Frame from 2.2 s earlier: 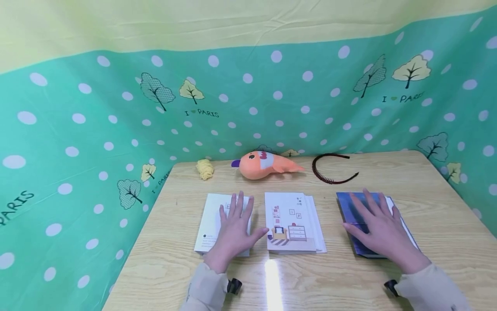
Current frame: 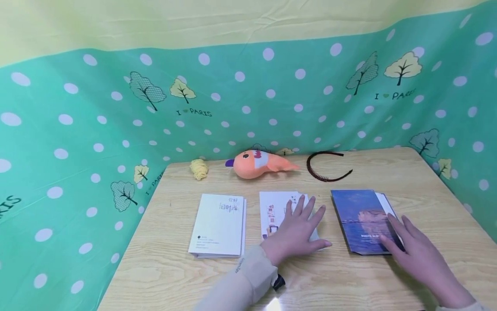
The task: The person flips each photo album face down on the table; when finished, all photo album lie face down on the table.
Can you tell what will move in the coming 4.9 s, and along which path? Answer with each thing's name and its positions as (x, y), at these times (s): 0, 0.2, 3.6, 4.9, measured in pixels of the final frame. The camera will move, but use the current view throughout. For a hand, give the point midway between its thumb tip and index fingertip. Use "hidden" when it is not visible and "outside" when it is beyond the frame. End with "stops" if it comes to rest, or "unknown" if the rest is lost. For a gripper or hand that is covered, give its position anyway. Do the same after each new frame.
blue photo album with seascape cover: (367, 221) (367, 221) (372, 219) (362, 209)
right hand: (386, 226) (392, 226) (412, 215) (389, 209)

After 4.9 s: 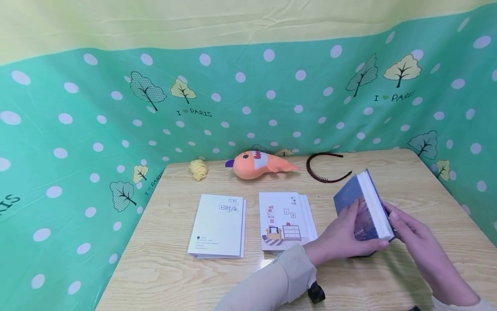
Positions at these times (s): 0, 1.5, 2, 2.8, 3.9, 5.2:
blue photo album with seascape cover: (362, 210) (354, 211) (356, 212) (355, 216) (355, 220) (355, 221)
left hand: (374, 220) (348, 207) (342, 212) (340, 225) (339, 235) (297, 221)
right hand: (388, 210) (364, 224) (371, 225) (378, 230) (375, 234) (334, 223)

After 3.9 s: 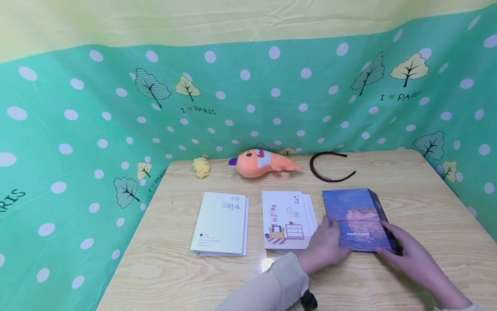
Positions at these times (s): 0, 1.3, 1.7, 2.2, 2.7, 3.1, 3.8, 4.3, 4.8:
left hand: (343, 235) (300, 220) (286, 221) (278, 222) (279, 225) stops
right hand: (379, 235) (338, 222) (320, 224) (311, 226) (307, 227) (308, 224) (313, 220) stops

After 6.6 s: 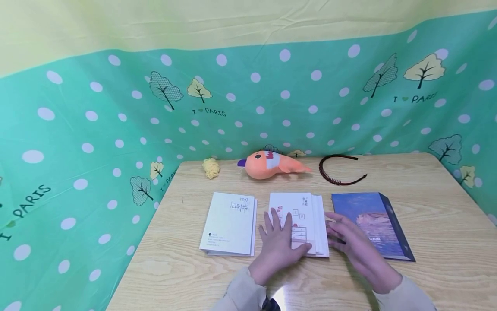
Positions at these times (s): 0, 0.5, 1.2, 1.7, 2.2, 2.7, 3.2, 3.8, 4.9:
white photo album with room illustration: (296, 224) (295, 222) (295, 220) (296, 217) stops
right hand: (327, 219) (327, 217) (328, 216) (324, 215) (315, 222) (310, 233) (310, 233) (312, 232) (316, 233)

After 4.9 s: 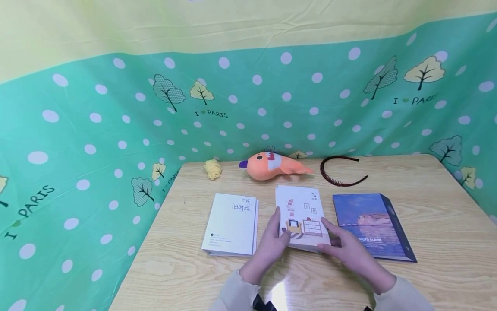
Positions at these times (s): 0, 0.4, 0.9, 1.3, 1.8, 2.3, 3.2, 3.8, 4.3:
left hand: (282, 220) (293, 230) (296, 235) (290, 234) (289, 236) (282, 232) (248, 217) (221, 218) (218, 222)
right hand: (318, 233) (317, 234) (318, 235) (319, 236) (319, 237) (316, 237) (291, 233) (273, 239) (263, 245)

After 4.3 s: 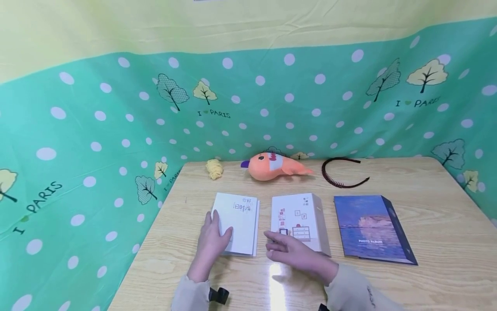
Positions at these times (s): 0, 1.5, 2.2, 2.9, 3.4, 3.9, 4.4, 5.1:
white photo album with Chinese lettering: (233, 224) (233, 223) (233, 223) (233, 222) (237, 222) (241, 220) (242, 217) (245, 216)
left hand: (219, 221) (218, 218) (214, 218) (216, 218) (229, 221) (242, 224) (245, 225) (242, 221)
right hand: (264, 244) (256, 247) (258, 245) (259, 239) (263, 237) (263, 234) (257, 234) (248, 247)

